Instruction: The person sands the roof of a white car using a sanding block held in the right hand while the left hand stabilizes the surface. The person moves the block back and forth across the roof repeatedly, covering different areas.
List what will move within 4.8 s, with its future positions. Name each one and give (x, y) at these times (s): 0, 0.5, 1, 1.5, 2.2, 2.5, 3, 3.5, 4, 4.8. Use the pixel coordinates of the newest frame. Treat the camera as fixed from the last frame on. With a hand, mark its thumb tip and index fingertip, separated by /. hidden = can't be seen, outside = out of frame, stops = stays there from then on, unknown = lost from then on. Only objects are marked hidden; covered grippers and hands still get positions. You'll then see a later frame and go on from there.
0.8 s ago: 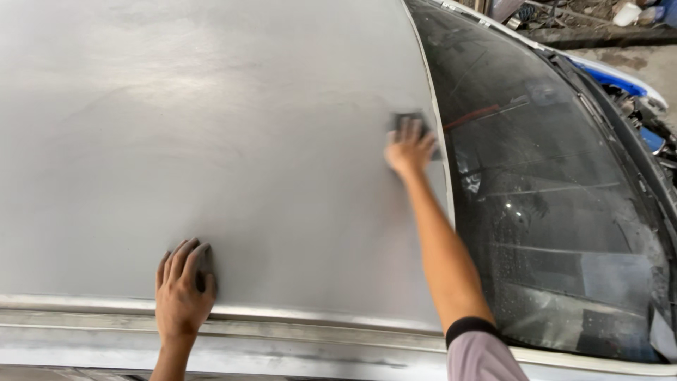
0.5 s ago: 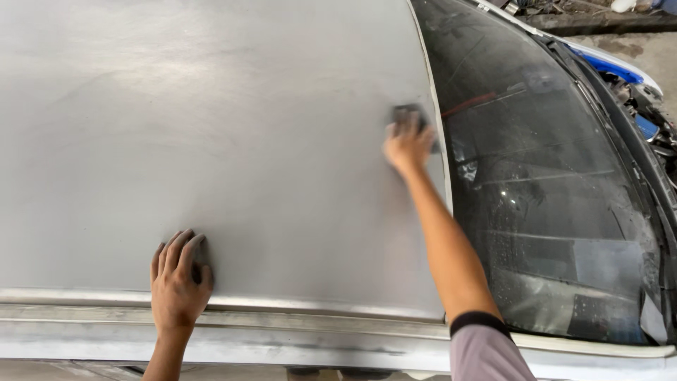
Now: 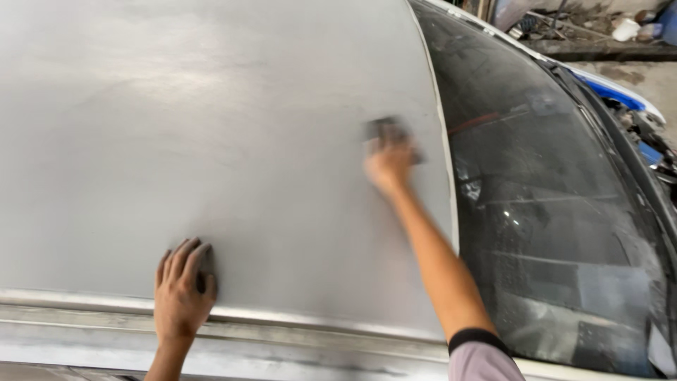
dark gray sandpaper pad: (392, 142) (397, 137) (365, 156) (404, 184) (344, 169) (370, 107) (326, 136) (307, 146) (384, 131) (341, 159)
left hand: (203, 272)/(203, 244) (199, 273)/(203, 244) (201, 271)/(204, 241) (321, 211)/(331, 182) (309, 222)/(321, 195) (306, 222)/(321, 195) stops
right hand: (366, 152)/(383, 135) (369, 137)/(390, 124) (326, 174)/(339, 148) (375, 191)/(389, 168) (342, 186)/(335, 163) (348, 121)/(351, 100) (326, 153)/(322, 130) (307, 159)/(300, 139) (404, 142)/(402, 122) (349, 180)/(340, 149)

